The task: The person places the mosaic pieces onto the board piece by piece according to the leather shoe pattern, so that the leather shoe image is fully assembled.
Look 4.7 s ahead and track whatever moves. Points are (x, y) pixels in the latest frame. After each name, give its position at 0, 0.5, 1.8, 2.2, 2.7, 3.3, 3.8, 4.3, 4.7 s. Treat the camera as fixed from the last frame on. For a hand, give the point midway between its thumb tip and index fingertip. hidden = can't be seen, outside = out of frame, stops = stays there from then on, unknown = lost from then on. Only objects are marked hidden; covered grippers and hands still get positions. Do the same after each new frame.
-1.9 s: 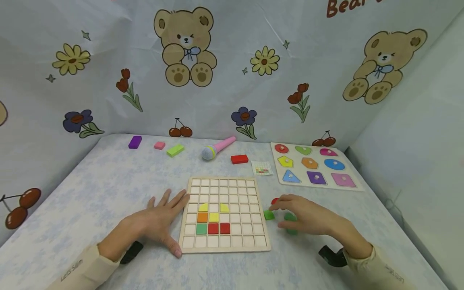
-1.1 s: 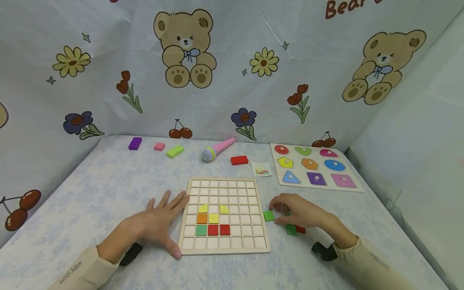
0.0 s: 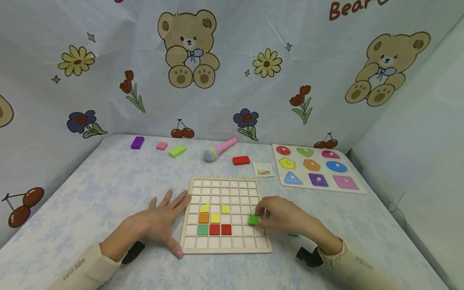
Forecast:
light green square tile: (254, 220) (243, 228) (237, 230) stops
green square tile: (291, 219) (291, 219) (291, 219) (291, 219) (292, 220) (288, 220) (263, 221) (249, 225) (248, 230)
right hand: (260, 224) (247, 232) (267, 225) (283, 225) (293, 224) (290, 223) (266, 223) (251, 224) (251, 230)

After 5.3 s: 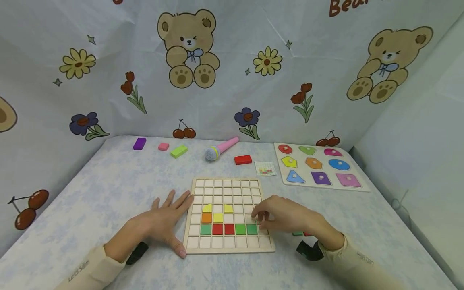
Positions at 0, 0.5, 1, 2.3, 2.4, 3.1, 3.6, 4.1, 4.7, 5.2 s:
green square tile: (296, 231) (296, 231) (296, 231) (240, 223) (237, 220) (228, 218) stops
right hand: (259, 226) (294, 229) (301, 234) (245, 226) (240, 224) (231, 222) (231, 220) (243, 213) (278, 204) (287, 210)

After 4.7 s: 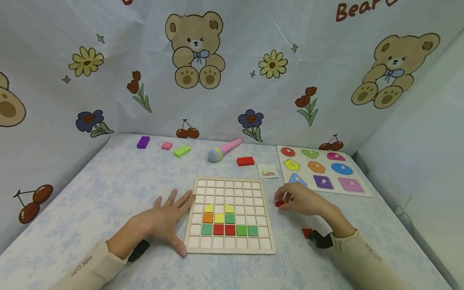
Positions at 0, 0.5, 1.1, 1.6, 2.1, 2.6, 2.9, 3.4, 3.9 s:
red square tile: (307, 233) (307, 233) (304, 229) (294, 216) (254, 208) (241, 218) stops
right hand: (280, 206) (289, 212) (303, 229) (294, 218) (258, 207) (243, 216) (245, 219) (262, 208) (282, 206)

